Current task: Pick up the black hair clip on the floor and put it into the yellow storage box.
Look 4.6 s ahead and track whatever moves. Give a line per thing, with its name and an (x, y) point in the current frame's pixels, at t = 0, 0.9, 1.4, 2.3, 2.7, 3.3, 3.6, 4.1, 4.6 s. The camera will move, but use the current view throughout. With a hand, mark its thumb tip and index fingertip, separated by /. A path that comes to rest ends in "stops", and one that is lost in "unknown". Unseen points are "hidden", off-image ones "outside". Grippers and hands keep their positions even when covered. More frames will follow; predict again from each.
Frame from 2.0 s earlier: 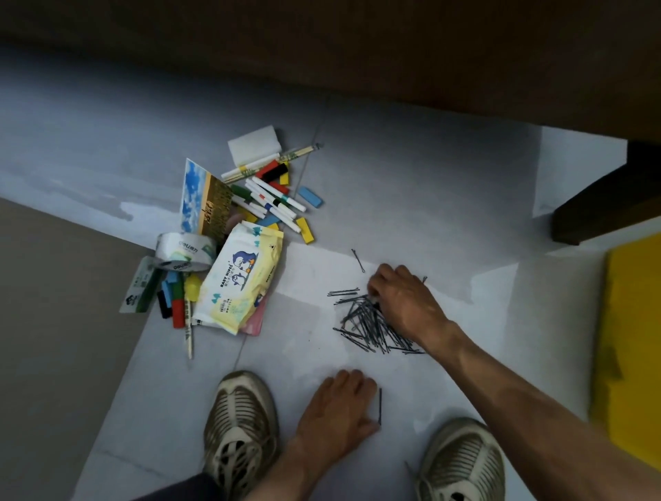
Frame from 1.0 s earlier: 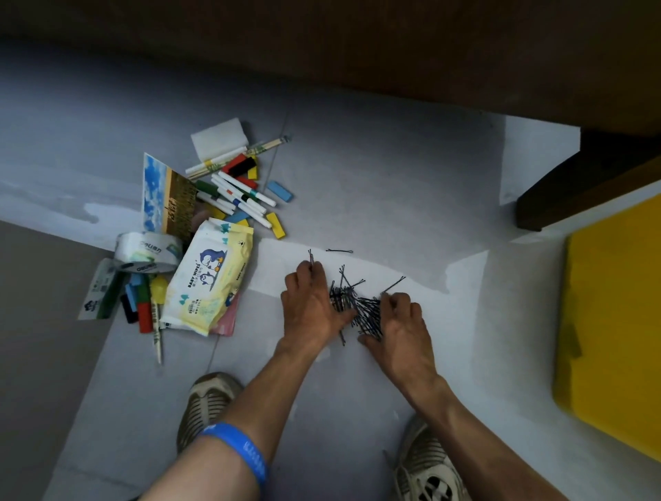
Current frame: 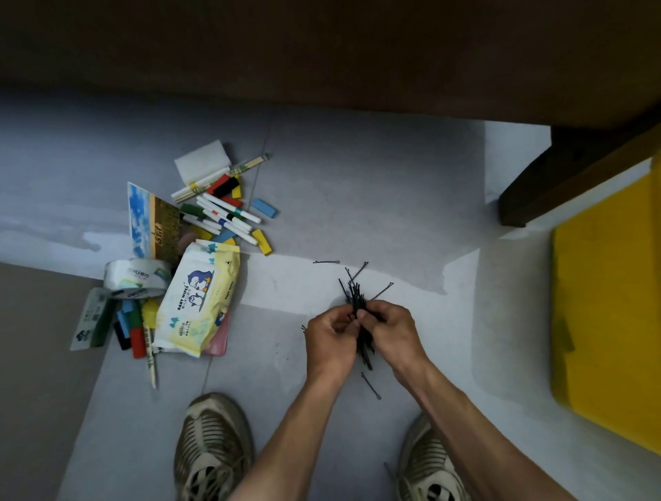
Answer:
bunch of black hair clips: (359, 315) outside outside hidden hidden hidden hidden hidden hidden
bunch of black hair clips: hidden (362, 331) (362, 331) (364, 337) (370, 331) (373, 332) (372, 326) (370, 337) (336, 346)
left hand: (359, 322)/(365, 307) outside (347, 327)/(342, 315) (344, 364)/(352, 341) (360, 355)/(360, 330) (364, 348)/(380, 334) (341, 338)/(349, 325) (354, 306)/(379, 318) (338, 330)/(351, 326)
right hand: (363, 313)/(354, 310) outside (424, 324)/(415, 311) (385, 342)/(378, 314) (382, 342)/(385, 325) (377, 339)/(377, 326) (380, 333)/(380, 323) (365, 327)/(364, 329) (406, 377)/(413, 361)

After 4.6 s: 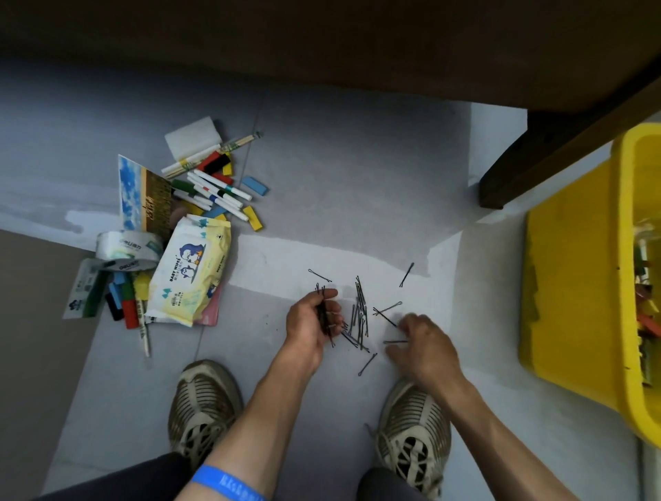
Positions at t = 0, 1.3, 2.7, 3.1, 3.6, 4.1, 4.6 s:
bunch of black hair clips: (323, 315) (311, 338) (307, 335) (315, 318) (294, 337) (268, 273) (305, 373)
left hand: (326, 301)/(338, 297) (307, 321)/(317, 327) (299, 300)/(318, 309) (306, 295)/(324, 297) (289, 307)/(299, 324) (273, 271)/(269, 278) (311, 378)/(300, 377)
right hand: (388, 345)/(395, 331) (379, 325)/(384, 297) (341, 309)/(347, 314) (326, 307)/(317, 303) (400, 332)/(406, 333) (349, 306)/(351, 295) (357, 363)/(366, 360)

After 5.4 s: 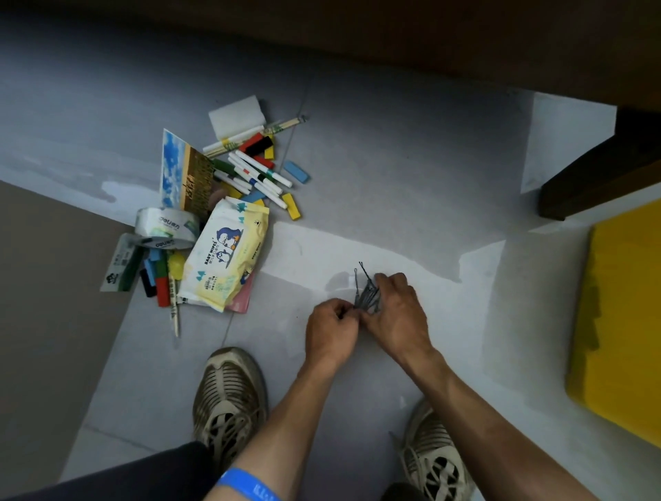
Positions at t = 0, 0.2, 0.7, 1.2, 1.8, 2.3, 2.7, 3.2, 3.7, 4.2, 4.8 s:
bunch of black hair clips: (327, 351) (326, 346) (322, 332) (339, 312) (321, 321) (288, 322) (294, 327) (312, 321) (304, 326) (309, 334) (305, 327)
left hand: (352, 312)/(361, 314) (338, 312)/(346, 317) (322, 301)/(336, 307) (329, 284)/(349, 289) (311, 288)/(329, 292) (270, 288)/(292, 297) (280, 292)/(300, 299) (292, 290)/(319, 295) (289, 294)/(310, 301) (299, 298)/(319, 305) (298, 298)/(310, 304)
right hand: (358, 307)/(374, 282) (360, 307)/(386, 294) (366, 302)/(366, 299) (344, 307)/(340, 308) (353, 290)/(360, 299) (321, 285)/(332, 283) (341, 299)/(339, 291) (357, 334)/(370, 310) (378, 318)/(372, 317) (349, 305)/(357, 310) (360, 334)/(356, 329)

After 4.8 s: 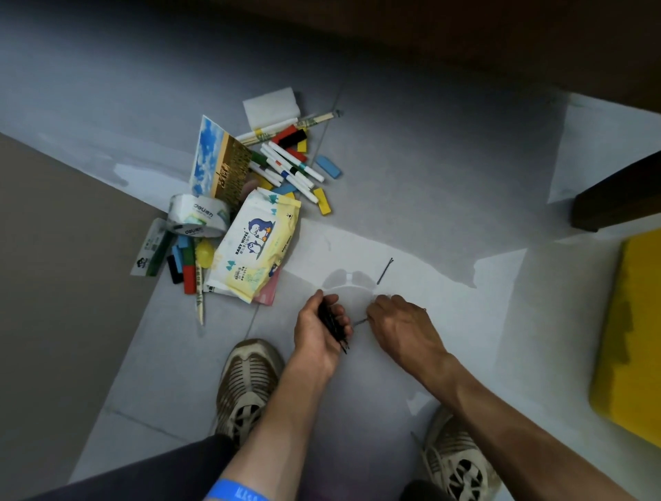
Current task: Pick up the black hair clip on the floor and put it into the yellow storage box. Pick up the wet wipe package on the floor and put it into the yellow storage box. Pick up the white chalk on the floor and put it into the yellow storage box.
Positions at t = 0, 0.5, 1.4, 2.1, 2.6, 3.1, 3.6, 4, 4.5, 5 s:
bunch of black hair clips: (333, 323) (350, 326) (344, 319) outside hidden hidden hidden hidden hidden hidden
yellow and white wet wipe package: (255, 244) (255, 244) (255, 244) (255, 244) (255, 244) (255, 244) (269, 258) (578, 249) outside hidden
left hand: (326, 293)/(339, 300) (345, 295)/(356, 302) (338, 286)/(351, 292) outside outside (315, 224)/(312, 212) (297, 247)/(253, 199) (620, 223)/(594, 197) outside (297, 217)/(288, 190)
right hand: (386, 333)/(383, 328) (425, 330)/(421, 323) (406, 282)/(403, 279) outside outside (461, 268)/(433, 277) (338, 251)/(333, 249) (595, 302)/outside outside (341, 262)/(338, 243)

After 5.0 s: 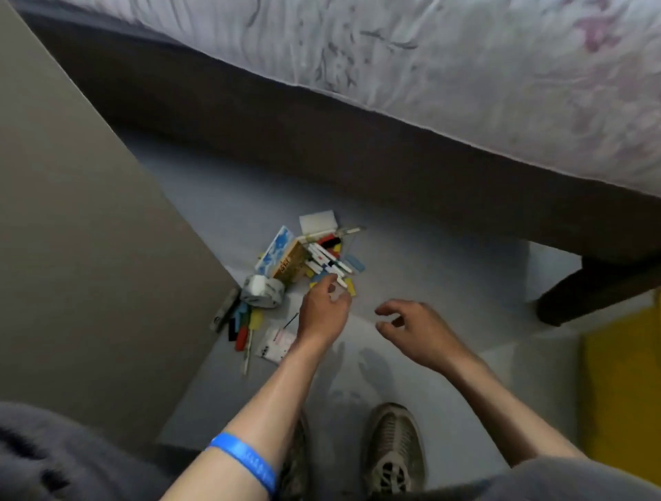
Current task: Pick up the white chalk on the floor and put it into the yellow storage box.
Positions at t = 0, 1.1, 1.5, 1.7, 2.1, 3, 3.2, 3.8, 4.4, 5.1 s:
bunch of white chalk markers: (327, 262) (348, 267) (334, 258) (320, 265) (323, 284) (306, 271) (308, 280) (395, 279) outside outside
white chalk marker with blue band: hidden hidden hidden hidden hidden (295, 315) (295, 306) hidden hidden (541, 371)
left hand: (344, 292)/(337, 275) (322, 272)/(325, 254) (315, 271)/(319, 265) (327, 298)/(326, 284) (321, 307)/(327, 301) (307, 326)/(313, 320) (306, 316)/(311, 310) (398, 296)/(392, 291) outside (405, 289)/(404, 283)
right hand: (372, 321)/(369, 311) (344, 274)/(348, 274) (331, 260)/(336, 262) (319, 264)/(325, 258) (334, 281)/(340, 271) (308, 272)/(316, 269) (311, 279)/(316, 281) (395, 272)/(381, 281) outside (494, 283)/(475, 286)

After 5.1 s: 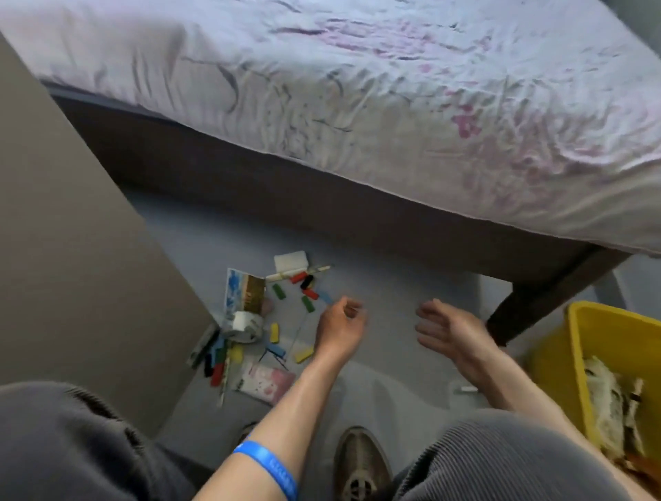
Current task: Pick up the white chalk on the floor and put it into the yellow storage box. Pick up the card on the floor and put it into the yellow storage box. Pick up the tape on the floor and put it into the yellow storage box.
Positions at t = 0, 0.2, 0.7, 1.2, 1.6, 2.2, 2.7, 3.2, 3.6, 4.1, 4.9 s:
white chalk marker with blue band: (468, 389) (468, 389) (468, 389) (468, 401) outside hidden hidden hidden hidden hidden hidden
card with sky and field picture: (245, 292) (245, 292) (245, 292) (245, 292) (245, 292) (245, 292) (249, 291) (298, 272) (556, 349) outside hidden
roll of tape with white and green label: (244, 326) (244, 326) (244, 326) (244, 326) (244, 326) (244, 326) (244, 326) (244, 326) (244, 326) (244, 326) (267, 326)
left hand: (364, 312)/(363, 307) (308, 323)/(308, 318) (396, 356)/(395, 344) (425, 366)/(428, 358) (512, 385)/(512, 369) (349, 321)/(342, 304) (244, 293)/(228, 274) (284, 267)/(285, 269) (442, 307)/(444, 317) (403, 333)/(406, 332) (271, 329)/(265, 308)
right hand: (433, 304)/(421, 308) (371, 307)/(363, 309) (452, 395)/(460, 379) (446, 431)/(456, 431) (619, 404)/(632, 406) (396, 333)/(397, 323) (309, 334)/(309, 328) (318, 294)/(325, 278) (577, 360)/(564, 359) (478, 370)/(480, 352) (301, 345)/(302, 322)

